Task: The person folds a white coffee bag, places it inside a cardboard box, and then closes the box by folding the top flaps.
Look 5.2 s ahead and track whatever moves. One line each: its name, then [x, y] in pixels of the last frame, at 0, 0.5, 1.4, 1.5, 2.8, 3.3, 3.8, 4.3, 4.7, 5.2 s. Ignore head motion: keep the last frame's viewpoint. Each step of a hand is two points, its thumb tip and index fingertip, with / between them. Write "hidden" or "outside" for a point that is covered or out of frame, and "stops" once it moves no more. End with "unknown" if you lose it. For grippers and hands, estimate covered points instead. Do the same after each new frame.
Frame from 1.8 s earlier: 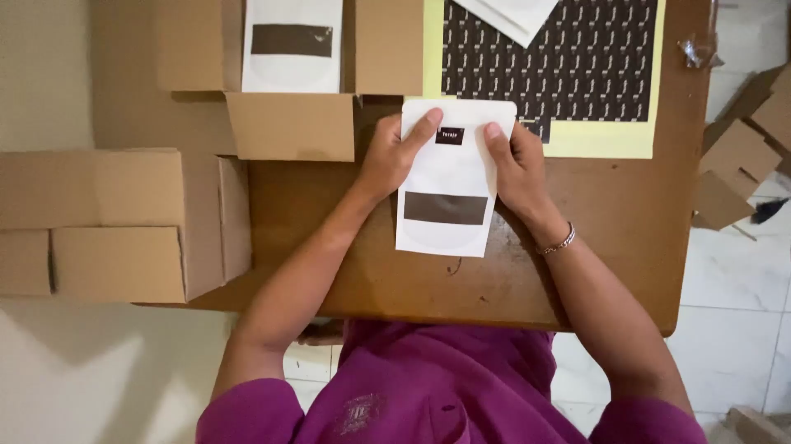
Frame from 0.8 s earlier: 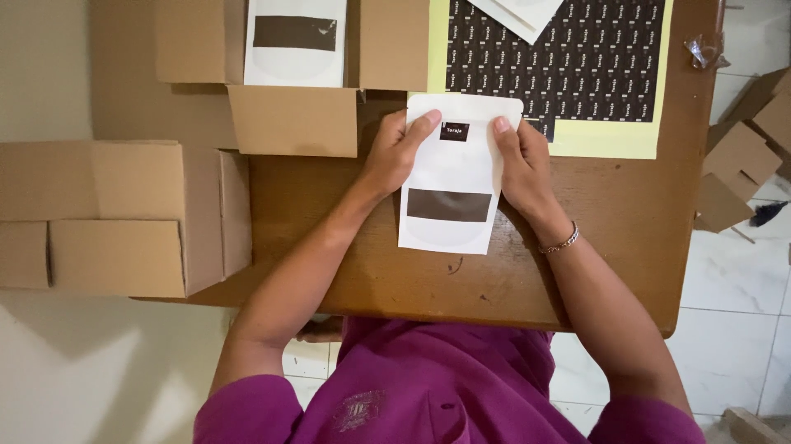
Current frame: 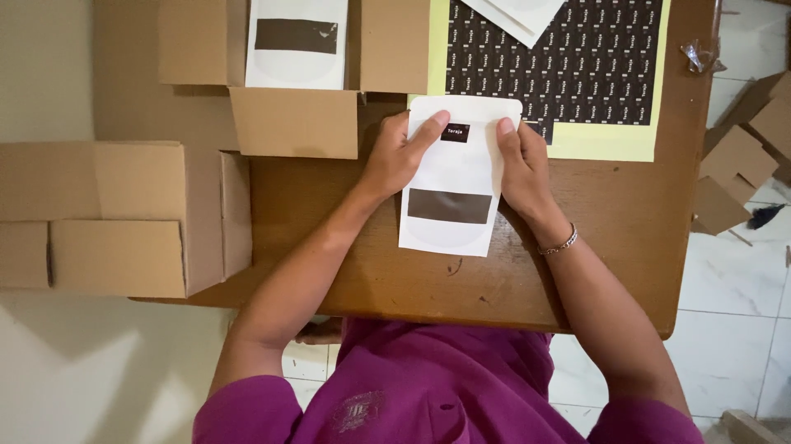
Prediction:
left hand: [442, 118]/[427, 152] [432, 124]/[421, 154] [430, 121]/[421, 156] [430, 122]/[421, 155] [435, 127]/[425, 157] [431, 125]/[427, 154] [429, 123]/[425, 152] [427, 125]/[434, 149] [434, 130]/[447, 145] [427, 123]/[431, 147]
right hand: [511, 123]/[493, 150] [507, 124]/[493, 151] [489, 122]/[481, 151] [492, 124]/[479, 150] [503, 126]/[491, 156] [500, 126]/[487, 155] [491, 122]/[482, 149] [506, 124]/[488, 150] stops

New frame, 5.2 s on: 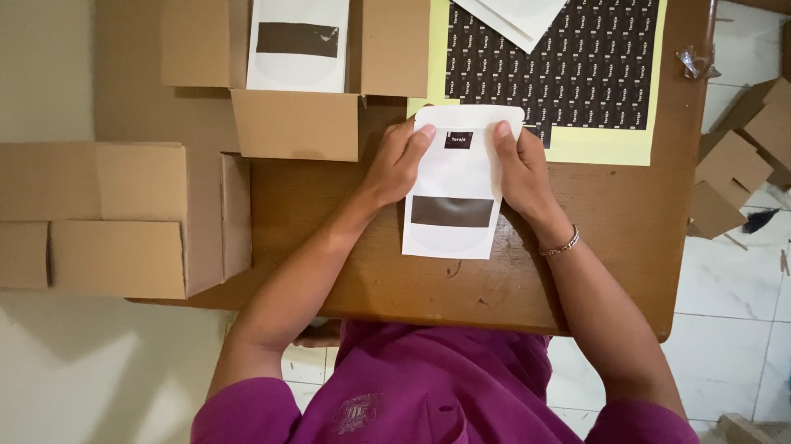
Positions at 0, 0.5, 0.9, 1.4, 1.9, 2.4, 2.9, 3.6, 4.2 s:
left hand: [427, 127]/[431, 151] [429, 129]/[430, 154] [437, 128]/[431, 156] [442, 121]/[428, 153] [437, 114]/[430, 152] stops
right hand: [508, 126]/[490, 155] [513, 126]/[492, 156] [496, 128]/[488, 160] [485, 130]/[485, 156] stops

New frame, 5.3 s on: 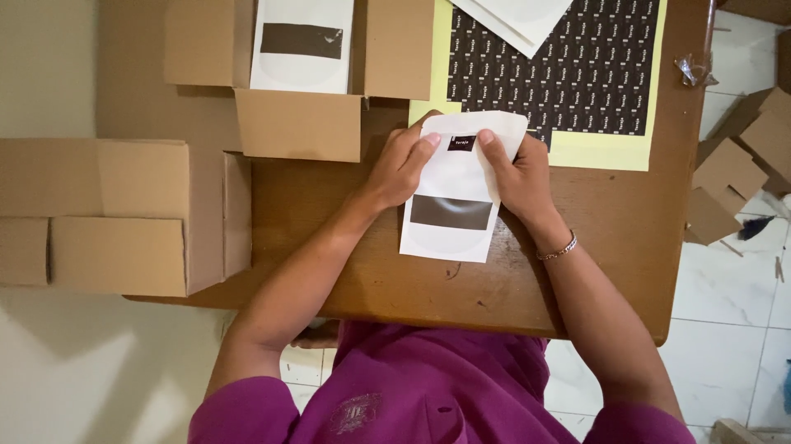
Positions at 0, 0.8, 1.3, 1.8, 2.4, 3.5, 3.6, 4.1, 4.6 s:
left hand: [436, 131]/[449, 148] [436, 131]/[446, 147] [434, 127]/[451, 144] [437, 128]/[435, 152] [436, 130]/[438, 152] [438, 137]/[443, 152] [434, 138]/[449, 148] [433, 132]/[446, 145] [433, 135]/[453, 129]
right hand: [482, 133]/[487, 161] [488, 132]/[485, 157] [488, 131]/[487, 158] [507, 130]/[488, 152] [513, 137]/[497, 153] [518, 134]/[499, 140] [520, 135]/[500, 141] [517, 132]/[496, 140] [511, 124]/[482, 116]

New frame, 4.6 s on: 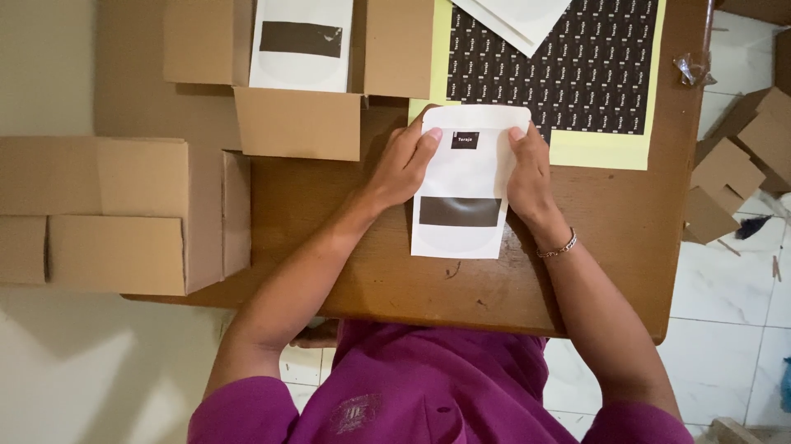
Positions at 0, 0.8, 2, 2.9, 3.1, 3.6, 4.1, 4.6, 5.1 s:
left hand: [433, 134]/[452, 129] [431, 128]/[433, 152] [433, 132]/[444, 146] [448, 126]/[444, 153] [452, 134]/[444, 158] [450, 141]/[445, 159] [450, 136]/[443, 154] [448, 134]/[444, 150] [446, 128]/[444, 151]
right hand: [511, 124]/[481, 116] [506, 124]/[486, 114] [508, 127]/[486, 123] [494, 125]/[493, 137] [477, 132]/[475, 136] [478, 134]/[469, 128] [477, 135]/[473, 130] [481, 136]/[476, 139] [481, 132]/[478, 138]

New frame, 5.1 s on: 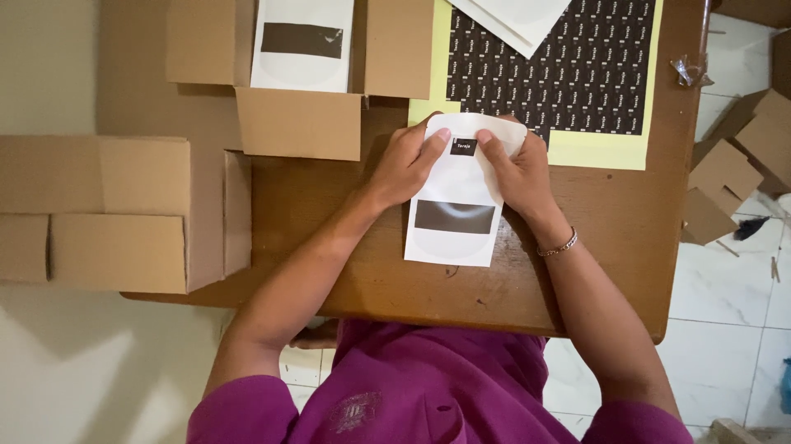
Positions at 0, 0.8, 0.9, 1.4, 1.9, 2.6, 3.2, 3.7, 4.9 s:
right hand: [481, 132]/[477, 138] [476, 136]/[478, 139] [478, 137]/[479, 138] [481, 131]/[481, 137] [481, 132]/[479, 136] [496, 135]/[482, 138] [501, 139]/[488, 148] [503, 143]/[485, 148] [493, 131]/[477, 125]

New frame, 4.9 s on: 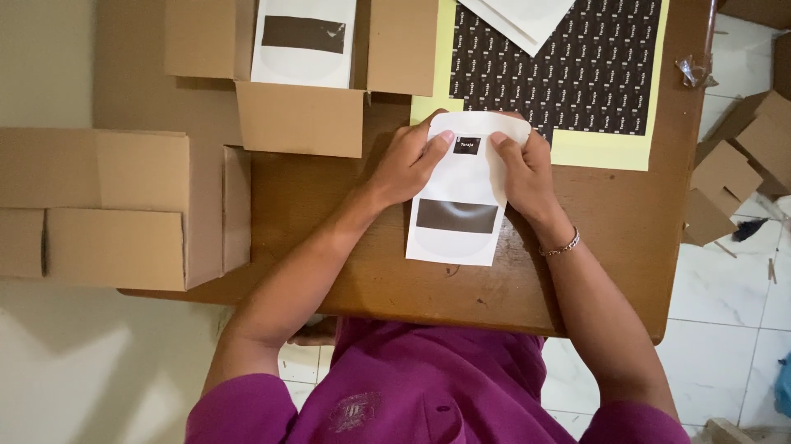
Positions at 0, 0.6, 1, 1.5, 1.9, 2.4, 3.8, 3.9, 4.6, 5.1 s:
left hand: [444, 135]/[451, 145] [436, 132]/[450, 148] [436, 134]/[458, 139] [436, 135]/[451, 138] [436, 130]/[448, 124] [436, 131]/[450, 117] [446, 132]/[451, 143] stops
right hand: [496, 130]/[480, 123] [489, 129]/[483, 122] [485, 131]/[483, 125] [482, 134]/[483, 131] [484, 131]/[482, 133] [482, 132]/[483, 135] [477, 134]/[490, 149] [476, 133]/[489, 148] [485, 131]/[489, 140] [483, 133]/[488, 140]

